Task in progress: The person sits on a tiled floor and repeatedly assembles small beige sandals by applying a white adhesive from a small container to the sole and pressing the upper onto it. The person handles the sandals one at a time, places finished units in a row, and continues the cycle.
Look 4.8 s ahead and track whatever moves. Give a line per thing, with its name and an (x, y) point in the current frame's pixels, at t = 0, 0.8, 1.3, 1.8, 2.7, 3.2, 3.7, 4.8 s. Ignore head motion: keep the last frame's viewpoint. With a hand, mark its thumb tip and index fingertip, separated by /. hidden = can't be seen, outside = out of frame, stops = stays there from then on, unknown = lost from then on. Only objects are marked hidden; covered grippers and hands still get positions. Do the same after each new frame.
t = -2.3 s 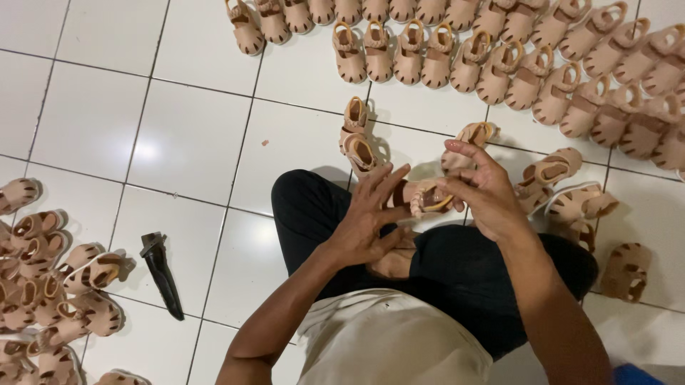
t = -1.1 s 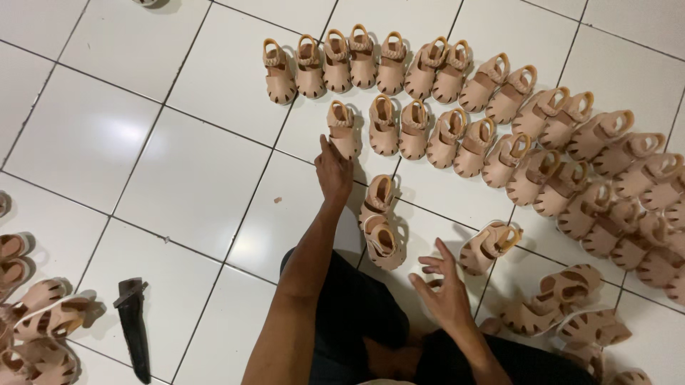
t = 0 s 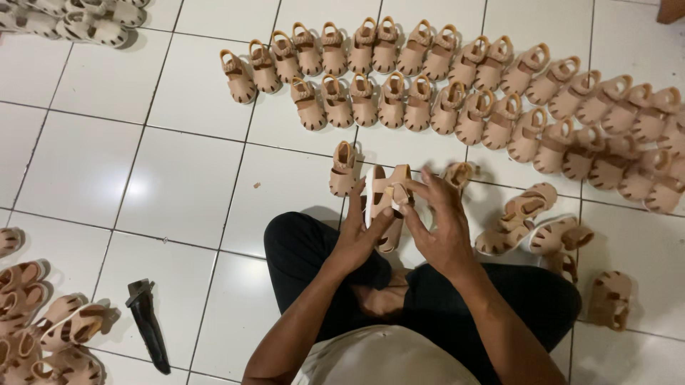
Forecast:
small beige sandal: (385, 196) (396, 226) (385, 227) (403, 238) (409, 244) (409, 241) (393, 227) (353, 182)
left hand: (389, 212)/(366, 182) (402, 246)/(402, 213) (391, 244)/(389, 214) (407, 258)/(408, 223) (411, 267)/(409, 218) (395, 239)/(393, 205) (393, 259)/(368, 201) (336, 172)/(339, 176)
right hand: (404, 207)/(423, 169) (415, 215)/(421, 185) (401, 236)/(416, 225) (438, 241)/(420, 228) (441, 243)/(459, 206) (454, 214)/(474, 179) (426, 222)/(427, 196) (408, 245)/(394, 224)

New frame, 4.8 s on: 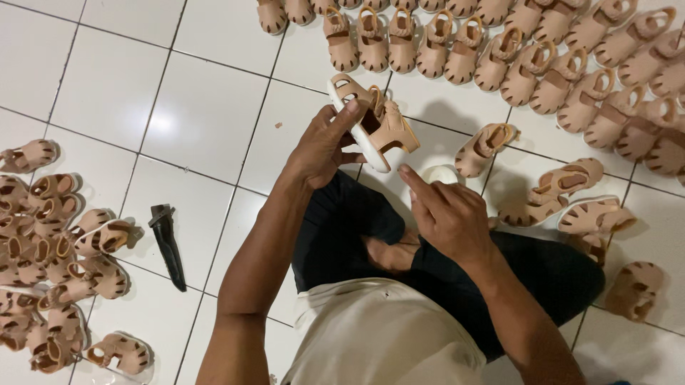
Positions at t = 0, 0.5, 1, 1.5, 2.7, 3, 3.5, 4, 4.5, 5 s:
small beige sandal: (371, 123) (373, 131) (375, 134) (370, 131) (374, 142) (373, 147) (365, 164) (341, 135) (293, 59) (302, 50)
left hand: (353, 102)/(356, 113) (361, 114)/(357, 121) (363, 117)/(360, 124) (354, 110)/(358, 123) (364, 130)/(356, 129) (365, 133)/(357, 131) (355, 171)/(349, 148) (320, 125)/(320, 118) (297, 58)/(248, 55) (317, 56)/(264, 31)
right hand: (419, 191)/(407, 166) (408, 180)/(400, 156) (408, 188)/(401, 166) (429, 203)/(441, 194) (401, 188)/(401, 172) (397, 192)/(399, 185) (369, 153)/(381, 108) (326, 131)/(301, 89) (401, 117)/(426, 60) (432, 161)/(466, 118)

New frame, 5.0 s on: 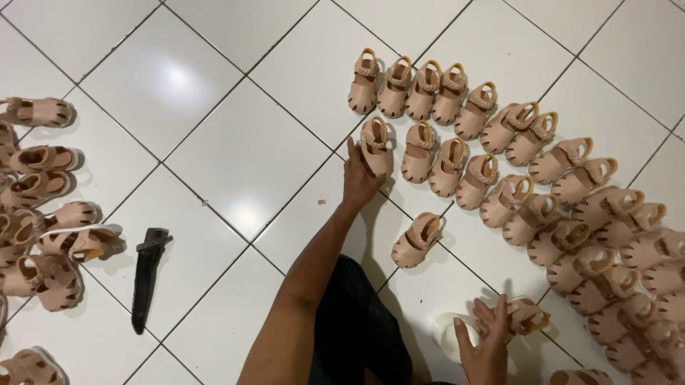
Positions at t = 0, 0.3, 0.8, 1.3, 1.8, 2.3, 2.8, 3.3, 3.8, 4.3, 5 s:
small beige sandal: (376, 147) (389, 146) (388, 138) stops
small beige sandal: (416, 240) (416, 240) (417, 231) (410, 266) (393, 278) (396, 358) (429, 344) (421, 323) (402, 313) (459, 351) (476, 379)
small white adhesive container: (454, 335) (454, 335) (454, 335) (454, 335) (454, 335) (454, 335) (454, 335) (461, 333) (439, 304) stops
left hand: (392, 167)/(351, 120) (407, 168)/(364, 118) (437, 237)/(442, 221) (400, 296)/(382, 251) (365, 294)/(380, 259) (380, 318)/(416, 312) outside/(429, 345) (410, 380)/(421, 320) (391, 368)/(404, 302) outside/(472, 342) outside/(495, 382)
right hand: (457, 317)/(508, 291) (470, 328)/(520, 306) (452, 308)/(502, 281) (409, 303)/(458, 261) (416, 340)/(486, 309) (452, 381)/(468, 336) (455, 324)/(470, 268) (442, 346)/(491, 314) (413, 305)/(436, 281) outside/(530, 374) outside

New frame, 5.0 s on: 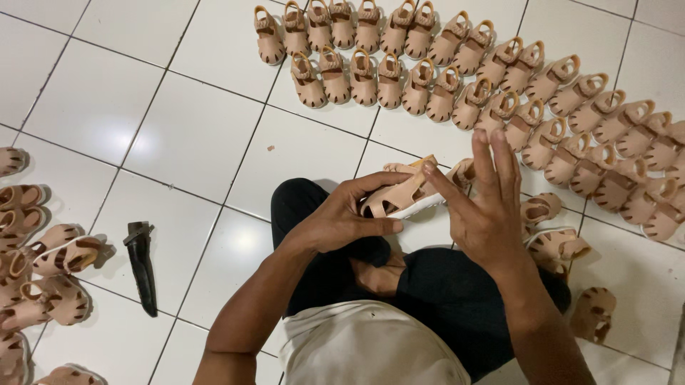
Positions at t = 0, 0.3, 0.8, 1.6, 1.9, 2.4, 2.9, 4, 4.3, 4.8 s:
small beige sandal: (404, 190) (394, 193) (374, 212) (274, 186) (259, 175) (258, 171) (269, 164) (257, 173) (284, 178) (299, 181)
left hand: (400, 230)/(413, 181) (395, 232)/(410, 182) (370, 252)/(375, 214) (240, 174)/(251, 169) (242, 184)/(235, 167) (213, 181)/(255, 159) (207, 147)/(248, 139) (220, 161)/(241, 155) (253, 166)/(259, 151) (276, 168)/(272, 147)
right hand: (445, 188)/(424, 172) (446, 187)/(412, 180) (403, 199)/(394, 148) (301, 169)/(292, 121) (292, 163)/(293, 118) (294, 177)/(289, 143) (305, 162)/(311, 112) (365, 196)/(379, 190) (368, 217)/(357, 204) (340, 215)/(328, 205)

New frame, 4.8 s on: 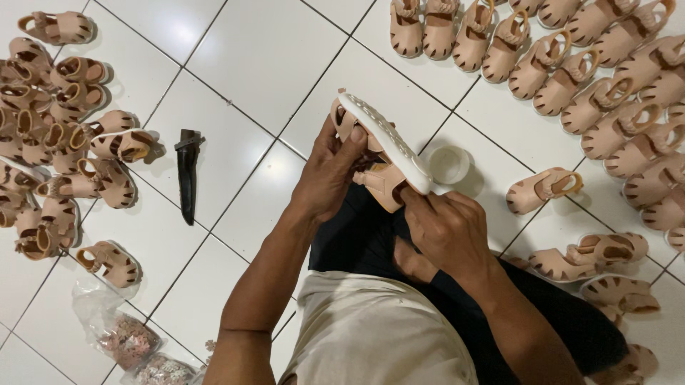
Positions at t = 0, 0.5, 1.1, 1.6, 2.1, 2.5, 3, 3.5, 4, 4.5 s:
small beige sandal: (380, 150) (373, 144) (376, 142) (401, 151) (411, 158) (435, 149) (433, 167) (369, 78) outside outside
left hand: (361, 129)/(359, 99) (355, 125)/(353, 98) (355, 116)/(366, 105) (384, 129)/(383, 110) (390, 134)/(396, 133) (419, 196)/(418, 159) (414, 213)/(426, 192) (376, 99)/(360, 76) (353, 4)/outside outside
right hand: (413, 201)/(404, 187) (432, 213)/(411, 190) (443, 186)/(445, 181) (429, 197)/(422, 188) (421, 209)/(448, 184) (464, 153)/(490, 106) (455, 149)/(466, 112) (464, 76)/(490, 47) (409, 140)/(435, 107) (414, 166)/(432, 131)

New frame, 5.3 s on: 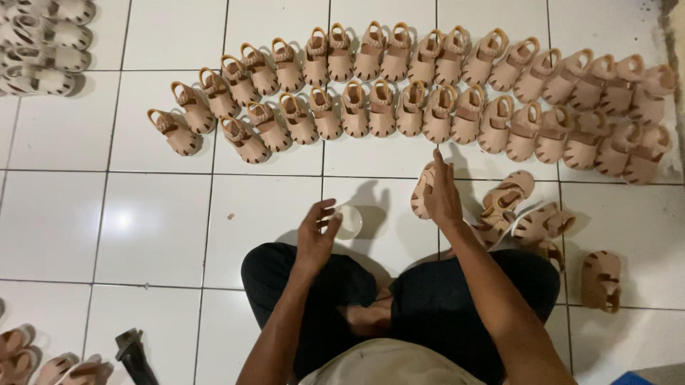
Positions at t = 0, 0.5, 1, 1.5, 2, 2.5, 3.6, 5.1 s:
small beige sandal: (427, 190) (368, 229) (341, 238) (317, 238) (301, 251) (320, 255) (329, 261) (292, 236)
left hand: (342, 212)/(335, 197) (344, 218)/(371, 219) (328, 230)/(347, 224) (335, 252)/(319, 220) (305, 263)/(293, 240) (326, 269)/(319, 242) (338, 278)/(332, 245) (263, 236)/(273, 217)
right hand: (420, 179)/(435, 133) (384, 224)/(402, 186) (355, 224)/(349, 195) (319, 221)/(314, 190) (328, 241)/(333, 214) (368, 243)/(355, 229) (370, 236)/(348, 222) (353, 246)/(355, 229)

